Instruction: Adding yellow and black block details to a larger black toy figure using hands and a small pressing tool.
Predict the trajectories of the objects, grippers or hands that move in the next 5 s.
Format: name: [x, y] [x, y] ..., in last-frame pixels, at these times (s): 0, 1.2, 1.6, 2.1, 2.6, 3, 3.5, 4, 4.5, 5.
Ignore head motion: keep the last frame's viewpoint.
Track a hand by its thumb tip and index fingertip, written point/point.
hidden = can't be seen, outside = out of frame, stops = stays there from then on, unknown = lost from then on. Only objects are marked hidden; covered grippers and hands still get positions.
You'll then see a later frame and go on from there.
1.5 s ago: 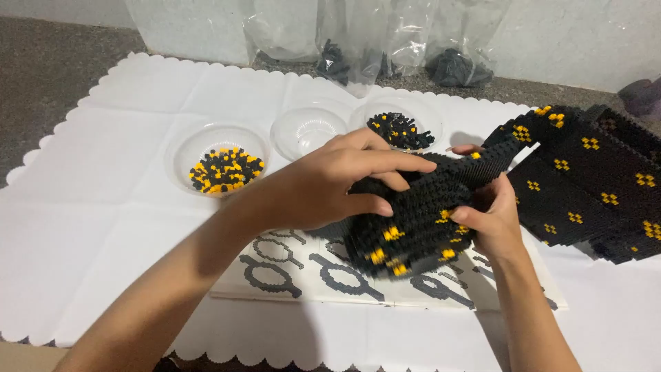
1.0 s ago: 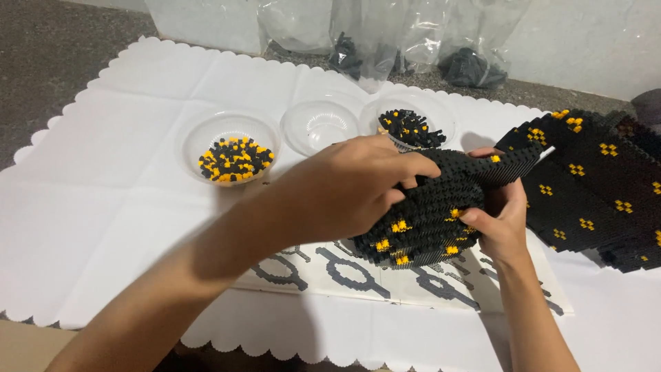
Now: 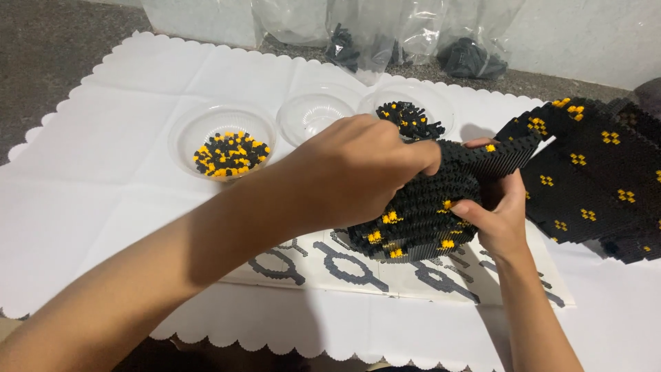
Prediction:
black and yellow block figure head: [415, 202] [417, 200] [424, 197] [430, 194] [411, 195] [389, 201] [373, 214] stops
left hand: [385, 154]/[419, 167] [396, 194]/[393, 184] [405, 169]/[399, 177] [420, 182]/[422, 179] [384, 145]/[392, 119] [347, 245]/[398, 127] [393, 288]/[361, 163] [402, 298]/[355, 186] [409, 298]/[358, 196] [403, 294]/[358, 194]
right hand: [457, 203]/[472, 148] [454, 205]/[474, 149] [454, 199]/[477, 151] [488, 191]/[489, 130] [516, 152]/[475, 134] [479, 142]/[436, 128] [476, 224]/[488, 224] [404, 272]/[433, 252] [394, 258]/[440, 239] [401, 260]/[431, 232]

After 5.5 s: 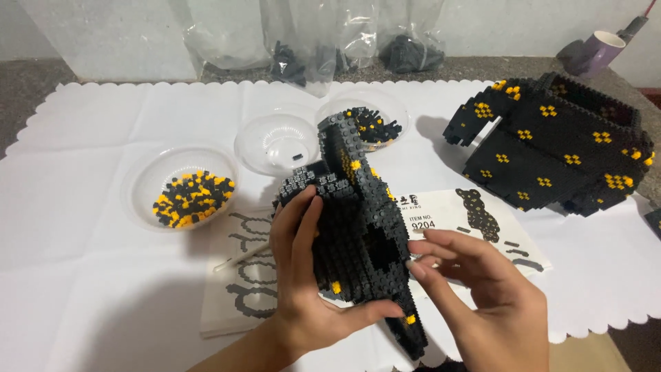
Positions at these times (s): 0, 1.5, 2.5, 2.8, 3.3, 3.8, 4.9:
black and yellow block figure head: [356, 236] [311, 225] [295, 215] [298, 238] [283, 230] [284, 225] [290, 219]
left hand: [401, 312]/[312, 205] [398, 281]/[296, 217] [393, 259]/[304, 205] [336, 190]/[304, 173] [282, 174]/[258, 172] [292, 165]/[279, 167] [327, 272]/[218, 207]
right hand: [415, 269]/[426, 238] [376, 236]/[375, 177] [370, 188]/[355, 140] [338, 172]/[310, 121] [330, 166]/[287, 105] [322, 77]/[322, 85] [390, 166]/[336, 175]

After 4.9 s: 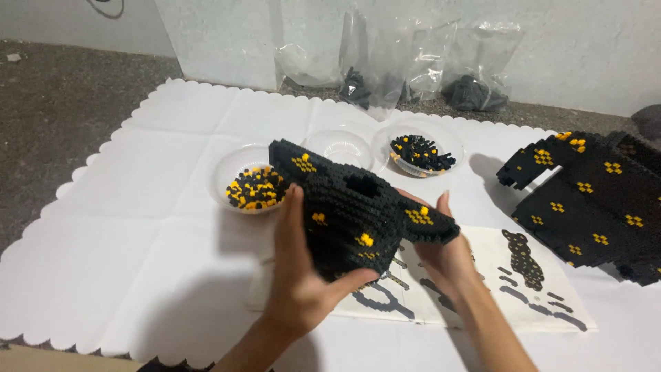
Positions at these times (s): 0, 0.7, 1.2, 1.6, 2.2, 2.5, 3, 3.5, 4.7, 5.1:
black and yellow block figure head: [349, 219] [438, 242] [412, 234] [412, 234] [412, 234] [405, 234] [399, 238] [399, 237] [396, 237] [412, 242]
small white plastic hammer: [283, 242] [283, 242] [283, 242] [283, 242] [353, 177] [392, 172] [396, 173] [387, 174] [403, 173] [428, 175]
left hand: [371, 273]/[296, 196] [467, 287]/[386, 226] [325, 262]/[322, 244] [291, 243]/[297, 230] [322, 196]/[333, 199] [357, 188]/[363, 198] [339, 209]/[375, 179] [336, 207]/[362, 176] [346, 210]/[385, 171] [371, 200]/[411, 167]
right hand: [444, 191]/[391, 191] [554, 209]/[476, 210] [608, 180]/[576, 180] [517, 162]/[477, 183] [486, 130]/[425, 159] [427, 208]/[442, 168] [434, 205]/[421, 176] [419, 219]/[419, 178] [425, 217]/[420, 174] [474, 190]/[456, 169]

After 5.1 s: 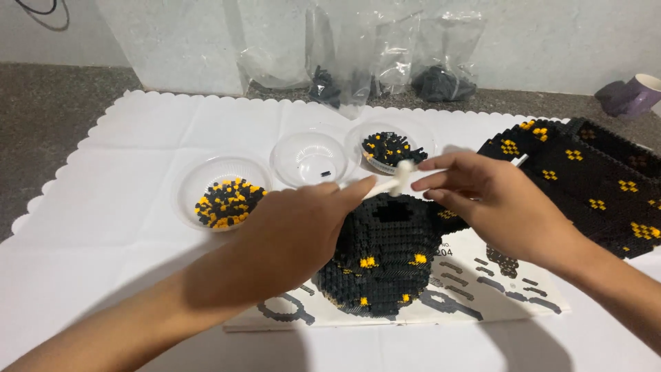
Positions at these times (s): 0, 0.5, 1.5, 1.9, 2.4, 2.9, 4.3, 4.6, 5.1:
black and yellow block figure head: [377, 253] [387, 252] [391, 254] [389, 253] [387, 255] [386, 255] [377, 252] [388, 250] [439, 226]
small white plastic hammer: [386, 185] [407, 168] [457, 169] [450, 171] [455, 178] [454, 179] [238, 261] [240, 264] [242, 270]
left hand: [333, 214]/[371, 177] [346, 199]/[381, 161] [388, 194]/[401, 186] [390, 199]/[398, 188] [394, 194]/[397, 185] [393, 200]/[394, 188] [236, 266]/[234, 272] [294, 252]/[290, 236] [343, 206]/[349, 193]
right hand: [436, 194]/[417, 173] [443, 212]/[421, 199] [409, 198]/[404, 179] [419, 200]/[416, 185] [420, 185]/[410, 183] [419, 195]/[412, 187] [399, 289]/[418, 257] [407, 278]/[422, 235] [447, 260]/[499, 212]

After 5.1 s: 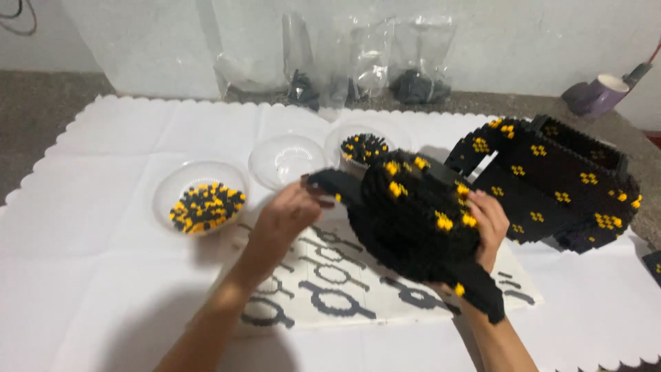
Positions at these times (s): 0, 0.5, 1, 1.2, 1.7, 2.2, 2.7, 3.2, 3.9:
black and yellow block figure head: [415, 219] [415, 222] [413, 223] [413, 222] [433, 207] [417, 208] [398, 217] [443, 206] [447, 198]
left hand: [320, 204]/[327, 191] [328, 221]/[338, 218] [319, 222]/[331, 225] [319, 219]/[335, 215] [298, 200]/[314, 189] [298, 200]/[315, 195] [206, 181]/[218, 170] [217, 189]/[234, 181] [354, 141]/[358, 153]
right hand: [424, 253]/[472, 204] [432, 230]/[468, 199] [403, 259]/[462, 198] [403, 265]/[462, 195] [431, 249]/[487, 191] [409, 256]/[463, 194] [397, 260]/[445, 198] [439, 240]/[496, 190] [442, 230]/[500, 187]

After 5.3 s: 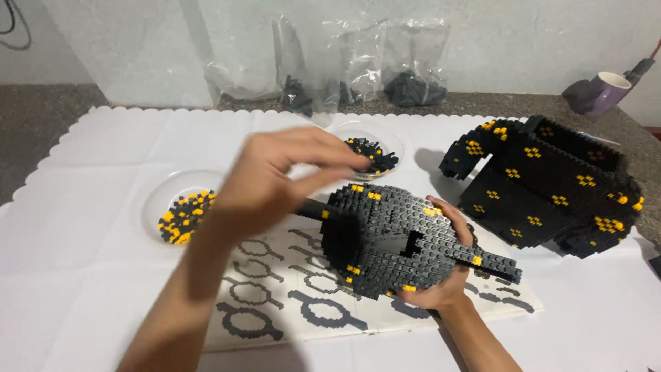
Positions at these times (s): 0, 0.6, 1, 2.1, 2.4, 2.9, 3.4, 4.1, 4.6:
black and yellow block figure head: [390, 240] [392, 252] [391, 253] [391, 250] [392, 250] [391, 249] [388, 249] [383, 245] [380, 250]
left hand: [352, 175]/[368, 164] [391, 243]/[393, 235] [389, 243]/[387, 245] [406, 250]/[399, 255] [400, 240]/[398, 252] [407, 248]/[394, 253] [403, 243]/[389, 249] [400, 249]/[391, 250] [390, 259]/[400, 240]
right hand: [399, 280]/[445, 208] [388, 292]/[430, 214] [499, 312]/[510, 234] [436, 269]/[447, 250] [437, 268]/[446, 252] [438, 264]/[432, 242] [434, 262]/[429, 234] [429, 266]/[421, 239] [425, 268]/[422, 243]

